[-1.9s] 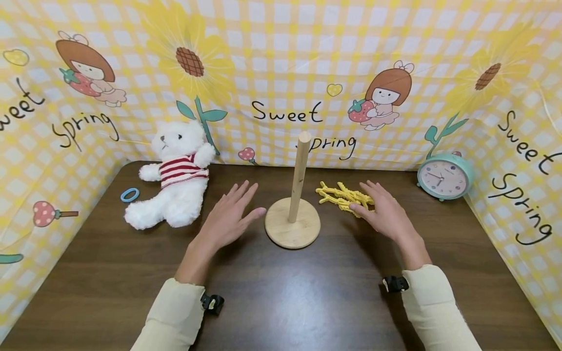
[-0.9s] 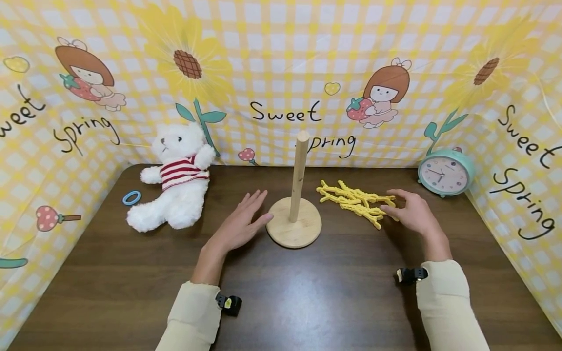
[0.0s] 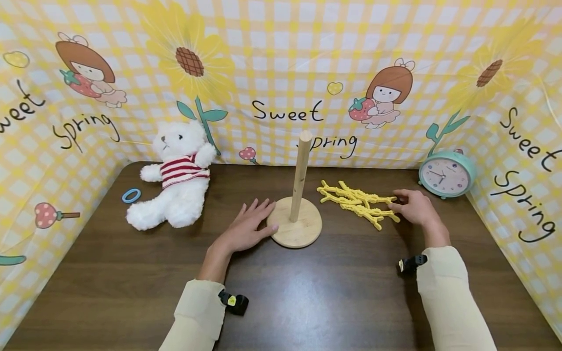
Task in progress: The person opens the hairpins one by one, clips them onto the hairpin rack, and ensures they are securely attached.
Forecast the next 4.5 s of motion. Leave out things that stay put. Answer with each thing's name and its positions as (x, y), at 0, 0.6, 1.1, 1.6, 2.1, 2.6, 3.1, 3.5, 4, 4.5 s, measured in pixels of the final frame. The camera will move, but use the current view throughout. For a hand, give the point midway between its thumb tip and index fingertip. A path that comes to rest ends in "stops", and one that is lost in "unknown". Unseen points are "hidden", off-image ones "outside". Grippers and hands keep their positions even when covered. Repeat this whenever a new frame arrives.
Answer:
yellow branch-shaped hairpin: (371, 198) (372, 198) (371, 196) (367, 195) (357, 196) (348, 199) (340, 201) (335, 202) (326, 204) (324, 208)
right hand: (380, 197) (380, 198) (380, 194) (377, 192) (364, 193) (355, 197) (349, 201) (345, 200) (335, 204) (334, 207)

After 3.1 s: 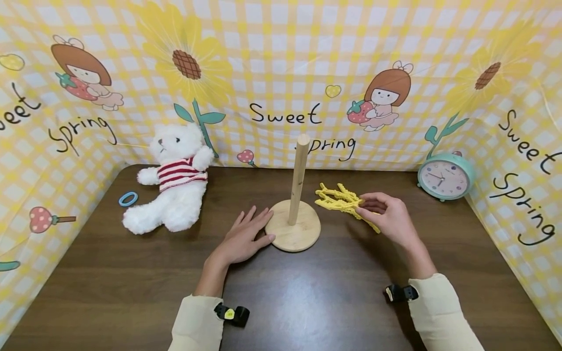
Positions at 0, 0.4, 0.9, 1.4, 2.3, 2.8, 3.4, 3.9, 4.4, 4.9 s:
yellow branch-shaped hairpin: (339, 204) (334, 205) (324, 207) (323, 211) (303, 216) (295, 213) stops
right hand: (348, 204) (344, 202) (334, 206) (332, 210) (314, 212) (306, 212) (305, 210) (304, 209) (310, 206) (323, 201)

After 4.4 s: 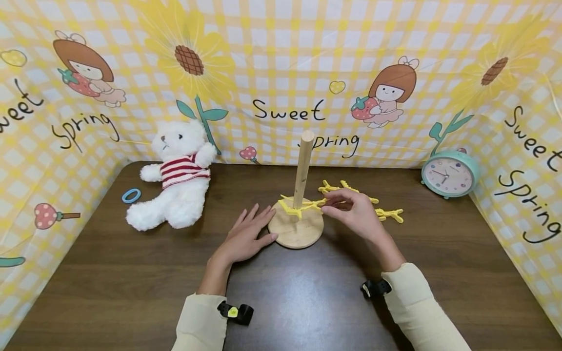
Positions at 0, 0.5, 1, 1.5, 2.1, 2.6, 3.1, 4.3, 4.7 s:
yellow branch-shaped hairpin: (353, 191) (353, 191) (353, 191) (353, 191) (353, 191) (353, 191) (355, 192) (347, 177) (339, 179)
right hand: (313, 203) (327, 199) (339, 193) (347, 189) (357, 189) (357, 195) (357, 199) (351, 181) (346, 182)

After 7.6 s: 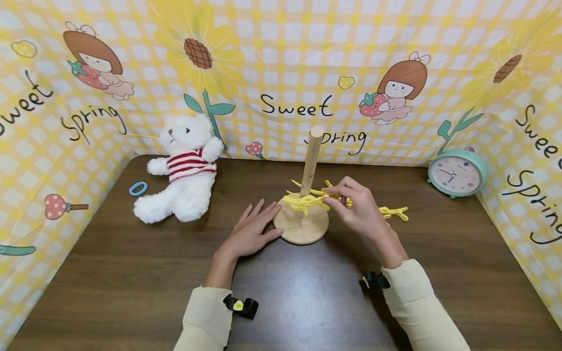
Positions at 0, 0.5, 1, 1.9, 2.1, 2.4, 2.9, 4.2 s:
right hand: (314, 197) (311, 202) (308, 203) (312, 200) (321, 195) (331, 187) (329, 184) (318, 183)

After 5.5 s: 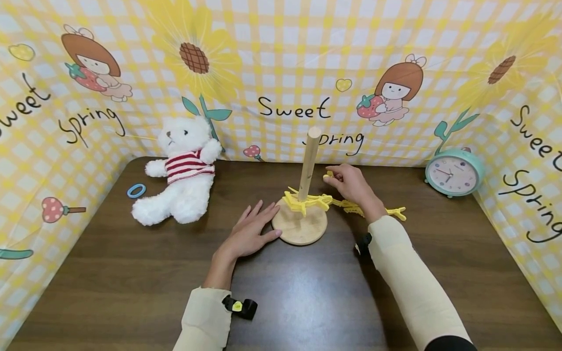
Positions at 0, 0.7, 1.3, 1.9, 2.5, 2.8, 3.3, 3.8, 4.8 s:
yellow branch-shaped hairpin: (331, 178) (342, 180) (336, 175) (331, 178) (332, 173) (334, 175) (336, 181) (323, 185) (307, 186)
right hand: (315, 174) (326, 166) (332, 168) (330, 171) (337, 174) (342, 178) (342, 187) (330, 191) (316, 195)

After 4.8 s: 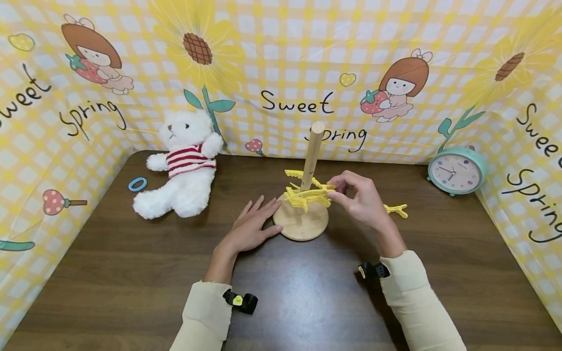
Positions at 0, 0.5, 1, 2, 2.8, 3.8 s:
right hand: (318, 191) (316, 191) (318, 190) (329, 184) (321, 192) (317, 198)

